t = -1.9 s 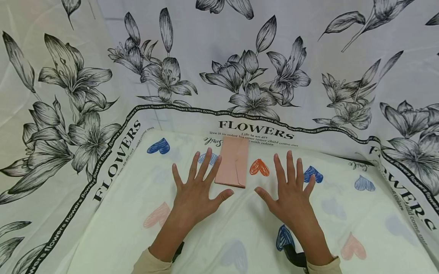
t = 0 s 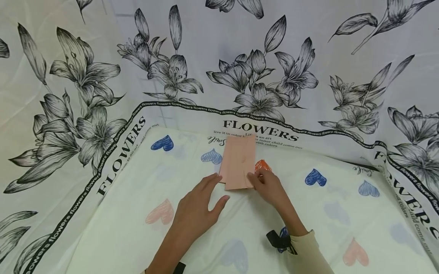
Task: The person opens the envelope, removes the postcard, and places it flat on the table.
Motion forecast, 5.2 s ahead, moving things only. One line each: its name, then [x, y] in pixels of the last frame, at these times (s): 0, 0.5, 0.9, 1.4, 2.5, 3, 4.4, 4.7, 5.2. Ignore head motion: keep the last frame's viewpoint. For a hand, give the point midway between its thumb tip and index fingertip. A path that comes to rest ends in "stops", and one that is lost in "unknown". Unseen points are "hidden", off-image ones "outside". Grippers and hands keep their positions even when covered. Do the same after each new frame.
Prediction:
pink envelope: [241, 162] [235, 176] [233, 188] [234, 196] [234, 200] [232, 200] [233, 205] [230, 204] [217, 198]
dark green postcard with three lines of text: hidden hidden hidden hidden [252, 215] [251, 215] [256, 211] [258, 210] [263, 206]
left hand: [220, 187] [216, 181] [220, 184] [223, 188] [222, 194] [220, 195] [221, 202] [217, 201] [205, 197]
right hand: [247, 180] [245, 203] [246, 220] [245, 214] [267, 205] [266, 209] [264, 210] [268, 209] [279, 205]

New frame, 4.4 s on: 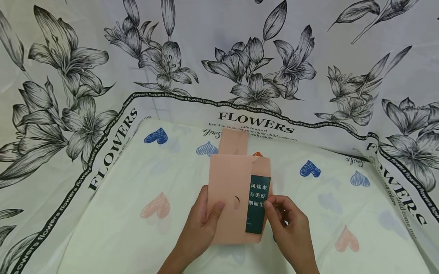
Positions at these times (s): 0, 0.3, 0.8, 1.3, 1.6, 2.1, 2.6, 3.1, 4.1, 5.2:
pink envelope: [231, 199] [228, 198] [215, 192] [207, 190] [207, 192] [210, 196] [213, 199] [215, 202] [229, 209] [231, 212]
dark green postcard with three lines of text: [254, 204] [256, 203] [260, 199] [276, 183] [276, 178] [273, 180] stops
left hand: [219, 196] [215, 195] [202, 191] [192, 189] [191, 190] [195, 191] [198, 193] [200, 195] [216, 200] [222, 205]
right hand: [262, 203] [266, 202] [277, 198] [291, 183] [290, 178] [283, 179] [281, 180] [283, 178] [247, 205] [246, 210]

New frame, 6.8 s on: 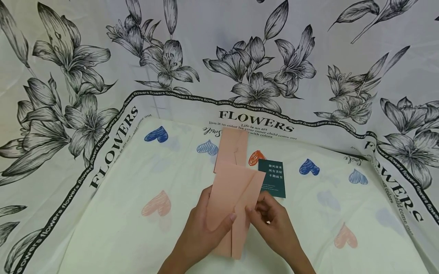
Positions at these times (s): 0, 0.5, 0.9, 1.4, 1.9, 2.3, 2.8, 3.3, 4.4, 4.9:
pink envelope: [232, 209] [231, 209] [226, 211] [193, 200] [171, 194] [161, 194] [159, 196] [160, 198] [156, 198] [156, 198]
left hand: [224, 200] [223, 201] [218, 201] [185, 188] [161, 181] [151, 183] [147, 186] [148, 189] [166, 190] [171, 193]
right hand: [243, 207] [237, 202] [233, 202] [237, 206] [240, 206] [240, 205] [239, 205] [237, 201] [239, 167] [240, 166]

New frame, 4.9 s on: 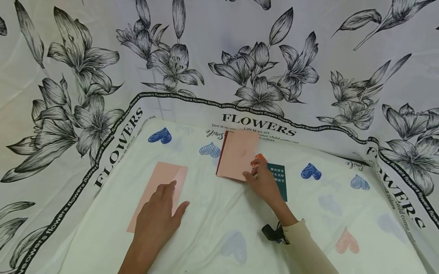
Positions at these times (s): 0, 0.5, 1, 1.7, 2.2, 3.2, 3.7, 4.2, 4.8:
pink envelope: [239, 155] [240, 160] [244, 170] [232, 194] [228, 200] [241, 212] [241, 213] [239, 211] [237, 210]
left hand: [175, 193] [184, 195] [204, 198] [218, 199] [217, 197] [230, 213] [232, 215] [229, 214] [225, 208]
right hand: [243, 169] [247, 176] [255, 195] [244, 225] [240, 230] [254, 201] [247, 205] [251, 205] [256, 205]

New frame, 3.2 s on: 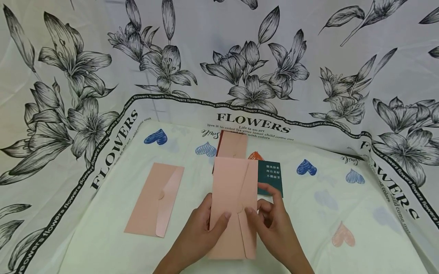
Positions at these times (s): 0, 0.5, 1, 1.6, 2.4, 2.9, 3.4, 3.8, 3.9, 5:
left hand: [224, 210] [225, 212] [223, 210] [218, 205] [215, 199] [216, 201] [219, 204] [225, 208] stops
right hand: [247, 198] [240, 201] [244, 201] [250, 201] [266, 196] [266, 200] [258, 203] [252, 207] stops

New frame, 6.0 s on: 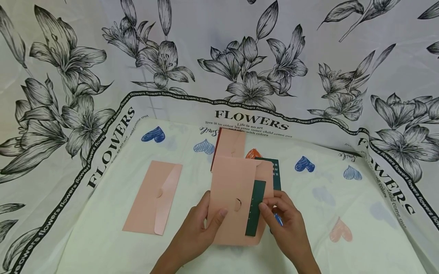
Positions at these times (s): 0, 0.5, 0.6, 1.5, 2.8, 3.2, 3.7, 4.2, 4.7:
pink envelope: [233, 201] [231, 200] [231, 200] [228, 198] [224, 196] [224, 197] [225, 198] [225, 201] [226, 203]
dark green postcard with four lines of text: [255, 208] [256, 205] [256, 205] [263, 200] [297, 193] [306, 189] [306, 185] [302, 182] [298, 181]
left hand: [222, 205] [221, 204] [221, 204] [216, 202] [210, 199] stops
right hand: [257, 204] [261, 203] [261, 203] [278, 198] [311, 189] [321, 184] [322, 182] [315, 178] [309, 176]

